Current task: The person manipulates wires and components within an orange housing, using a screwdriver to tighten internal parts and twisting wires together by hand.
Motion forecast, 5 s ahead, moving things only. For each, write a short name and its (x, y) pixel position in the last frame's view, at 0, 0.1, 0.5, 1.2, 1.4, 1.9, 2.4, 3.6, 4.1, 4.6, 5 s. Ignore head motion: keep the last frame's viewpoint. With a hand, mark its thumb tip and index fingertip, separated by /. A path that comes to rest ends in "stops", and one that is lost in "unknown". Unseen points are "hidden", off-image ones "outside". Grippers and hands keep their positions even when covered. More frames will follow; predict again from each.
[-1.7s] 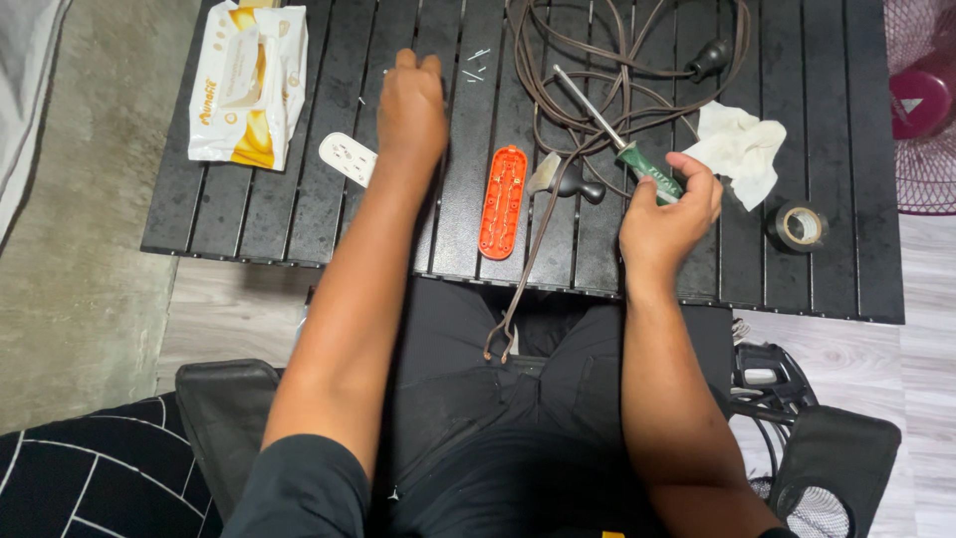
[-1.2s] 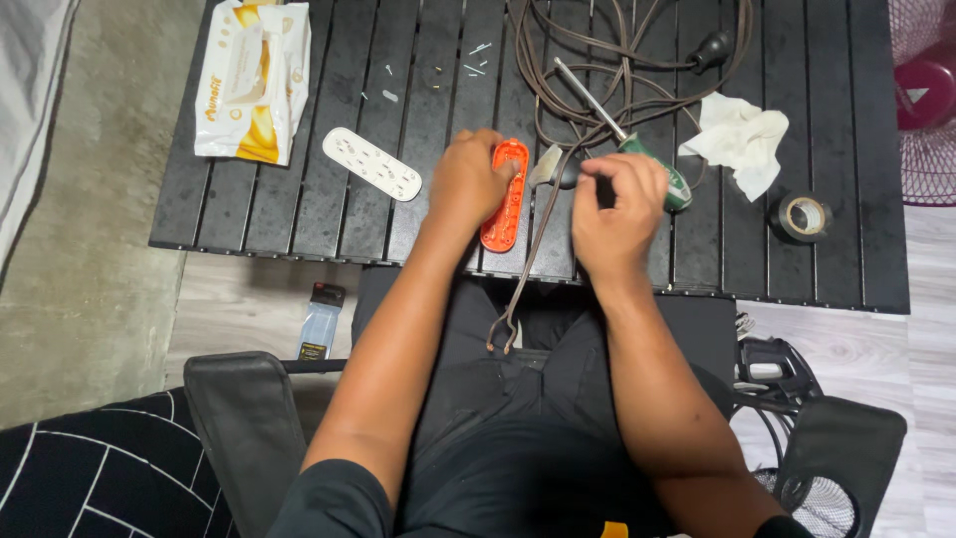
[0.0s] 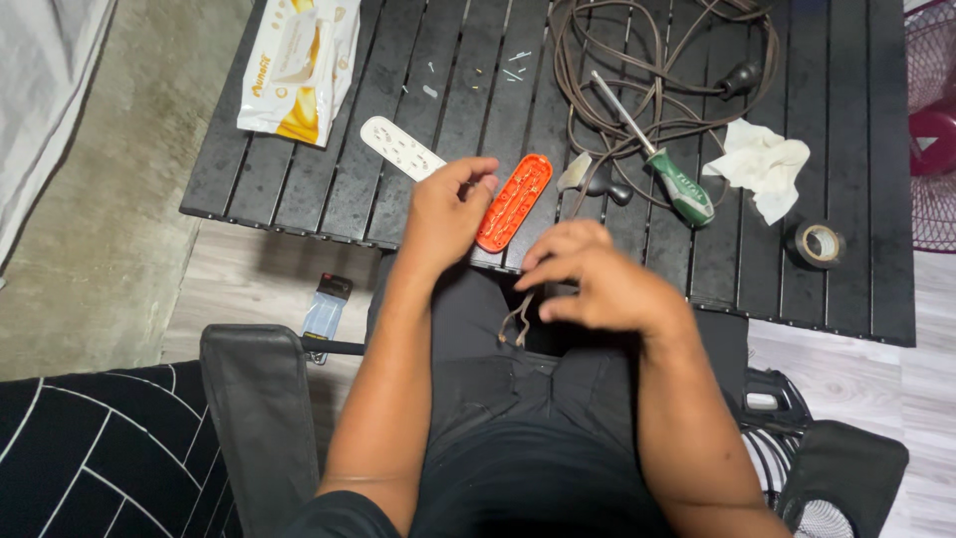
orange socket housing: (514, 202) (514, 202) (514, 202) (514, 202) (514, 202) (514, 202) (514, 202) (520, 183) (482, 204) (458, 203) (461, 207)
brown power cord: (645, 90) (647, 88) (653, 88) (646, 93) (643, 88) (643, 62) (628, 59) (652, 70) (668, 99) (651, 105) (654, 107)
left hand: (489, 180)/(489, 163) (492, 181)/(492, 165) (510, 177)/(521, 160) (555, 193)/(525, 150) (530, 174)/(512, 157) (475, 156)/(475, 149) (477, 150)/(477, 137) (534, 209)/(515, 160) (470, 214)/(489, 171) (510, 217)/(507, 203) (522, 209)/(520, 199)
right hand: (547, 321)/(527, 295) (543, 326)/(518, 303) (555, 208)/(553, 199) (549, 198)/(552, 190) (526, 187)/(526, 181) (499, 89)/(494, 73) (488, 93)/(489, 88) (608, 108)/(617, 102) (587, 200)/(592, 195) (589, 196)/(591, 194) (596, 198)/(599, 195)

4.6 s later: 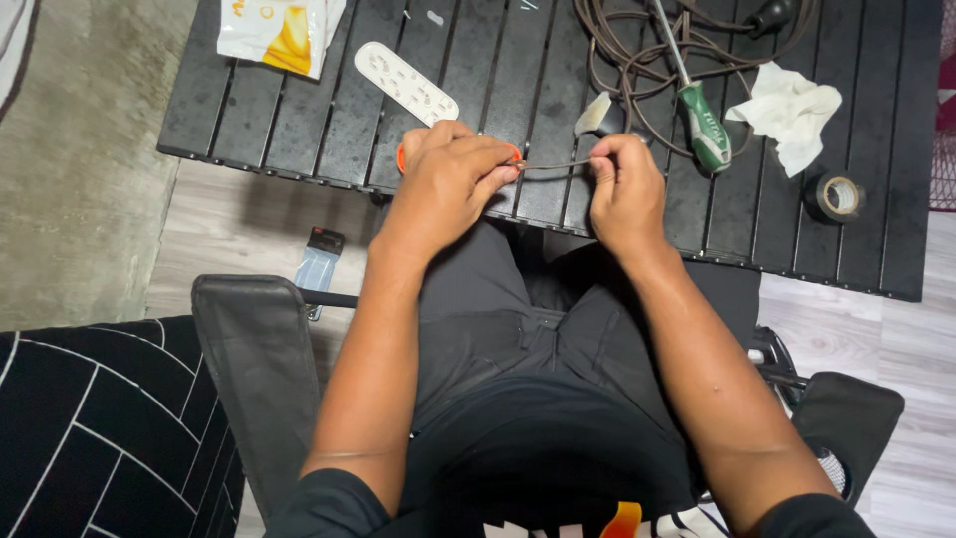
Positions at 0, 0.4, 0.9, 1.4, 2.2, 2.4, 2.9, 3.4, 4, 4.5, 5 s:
brown power cord: (675, 51) (680, 53) (685, 54) (684, 50) outside outside (675, 5) (690, 3) (699, 9) (689, 5) (687, 5)
small brass screw: hidden hidden hidden hidden (501, 48) (504, 49) (520, 132) (540, 124) (547, 116) (536, 127) (526, 137)
left hand: (514, 174)/(511, 158) (527, 165)/(525, 154) (529, 170)/(531, 135) (521, 162)/(532, 152) (477, 142)/(476, 123) (474, 133)/(472, 120) (507, 136)/(506, 120) (537, 132)/(529, 127) (542, 130)/(535, 100) (548, 149)/(544, 106) (511, 153)/(507, 118)
right hand: (599, 154)/(601, 151) (606, 156)/(610, 152) (557, 160)/(557, 159) (560, 168)/(563, 167) (508, 48)/(508, 41) (509, 55)/(510, 38) (532, 139)/(526, 142) (557, 119)/(561, 118) (569, 132)/(564, 125) (569, 134)/(563, 145) (567, 130)/(567, 127)

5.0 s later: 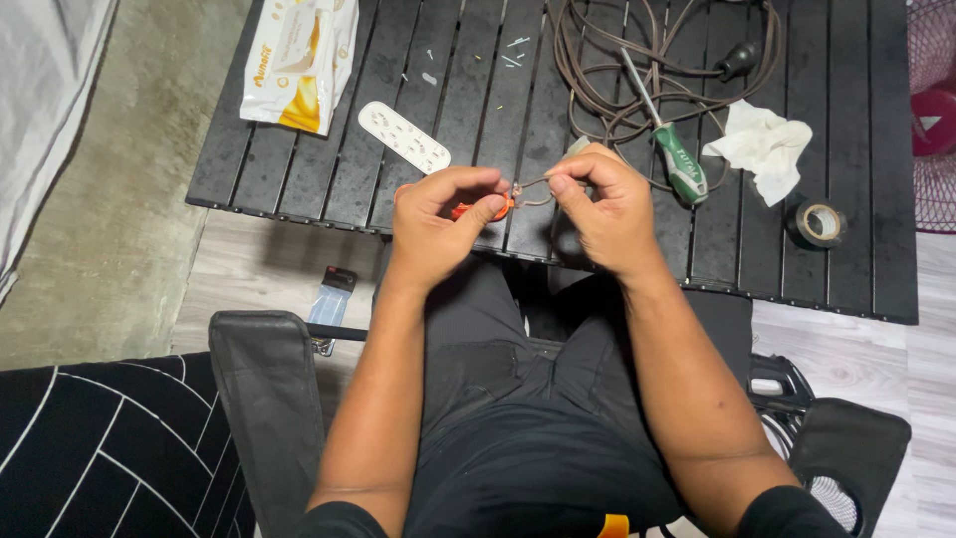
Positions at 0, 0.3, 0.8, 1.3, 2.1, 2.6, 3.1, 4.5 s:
left hand: (501, 203)/(496, 173) (508, 201)/(503, 185) (498, 178)/(509, 179) (494, 175)/(506, 182) (504, 192)/(495, 168) (503, 196)/(496, 185) (501, 196)/(494, 185) (469, 180)/(470, 165)
right hand: (552, 181)/(553, 178) (547, 183)/(549, 180) (539, 184)/(547, 175) (528, 192)/(537, 179) (538, 188)/(542, 186) (538, 187)/(541, 184) (534, 190)/(537, 184) (498, 198)/(499, 184)

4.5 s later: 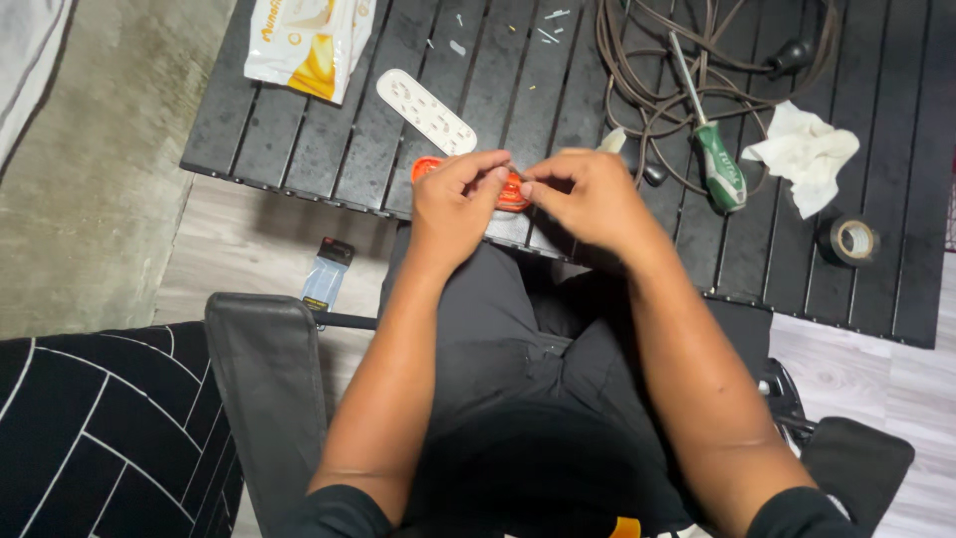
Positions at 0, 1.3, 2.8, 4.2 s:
brown power cord: (698, 69) (692, 50) (694, 54) (706, 58)
small brass screw: hidden (527, 156) (535, 168) (538, 187)
left hand: (499, 172)/(501, 155) (519, 164)/(520, 149) (526, 178)/(527, 158) (528, 200)/(530, 178)
right hand: (527, 193)/(527, 177) (539, 157)/(543, 150) (543, 175)/(541, 163) (544, 192)/(546, 177)

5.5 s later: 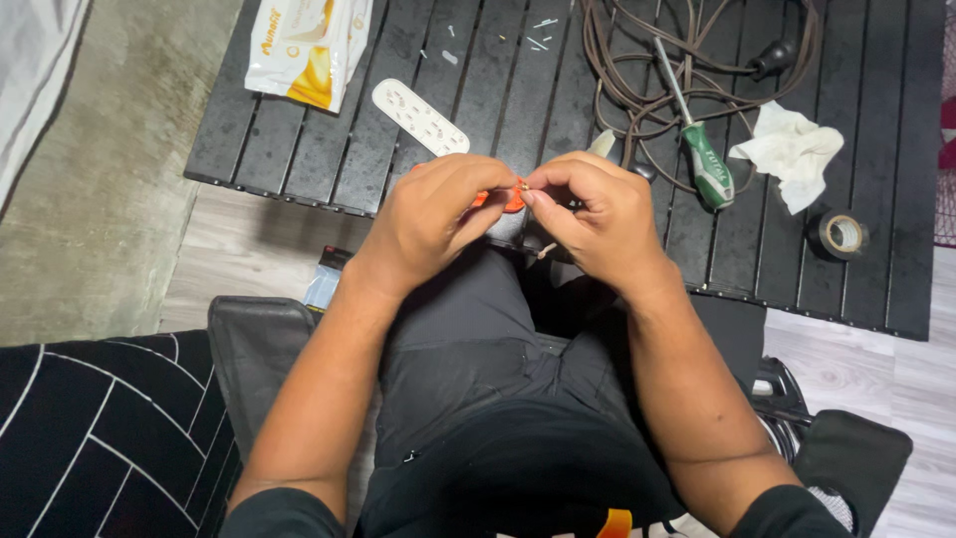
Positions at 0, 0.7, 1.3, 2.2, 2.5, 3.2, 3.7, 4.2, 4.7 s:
left hand: (510, 204)/(506, 181) (511, 200)/(506, 150) (504, 190)/(499, 128) (518, 180)/(514, 172) (518, 184)/(512, 177) (518, 190)/(513, 185) (515, 195)/(511, 187) (506, 200)/(509, 212) (519, 177)/(514, 169)
right hand: (531, 195)/(534, 183) (524, 194)/(526, 180) (525, 192)/(522, 177) (529, 184)/(532, 175) (529, 188)/(533, 179) (527, 196)/(533, 186) (525, 200)/(531, 191) (527, 222)/(527, 210) (540, 192)/(546, 187)

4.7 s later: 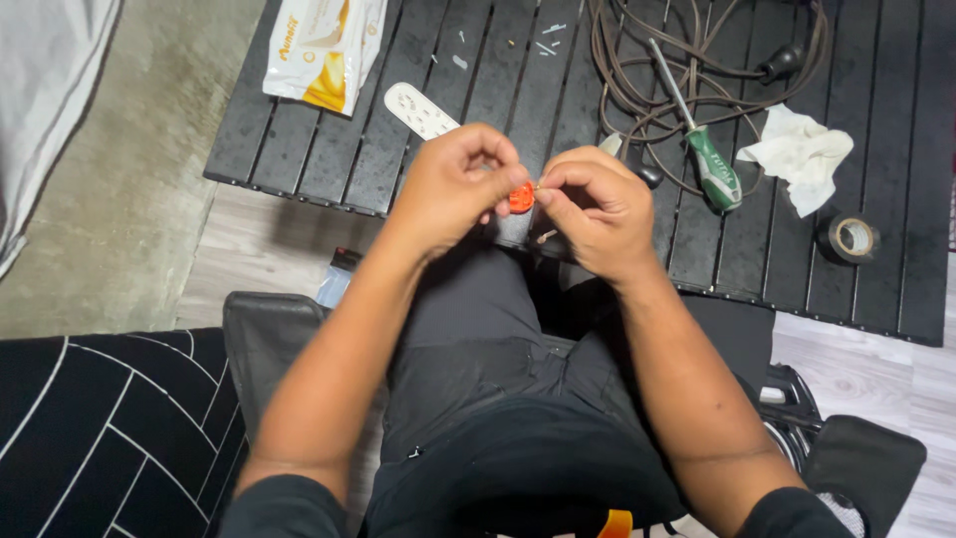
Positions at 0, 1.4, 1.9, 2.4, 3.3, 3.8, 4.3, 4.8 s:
orange socket housing: (514, 196) (514, 196) (514, 196) (514, 196) (474, 186) stops
small brass screw: (536, 187) (528, 191) (526, 190) (524, 188) (512, 166) (500, 170) hidden hidden
left hand: (519, 179)/(514, 170) (518, 201)/(521, 190) (515, 195)/(516, 189) (513, 189)/(518, 186) (464, 168)/(470, 151) (480, 197)/(481, 184) (482, 197)/(478, 188) (496, 207)/(480, 188)
right hand: (539, 192)/(546, 187) (528, 198)/(539, 190) (526, 194)/(537, 187) (526, 192)/(533, 187) (520, 168)/(520, 161) (507, 174)/(506, 166) (505, 174)/(501, 166) (512, 177)/(512, 170)

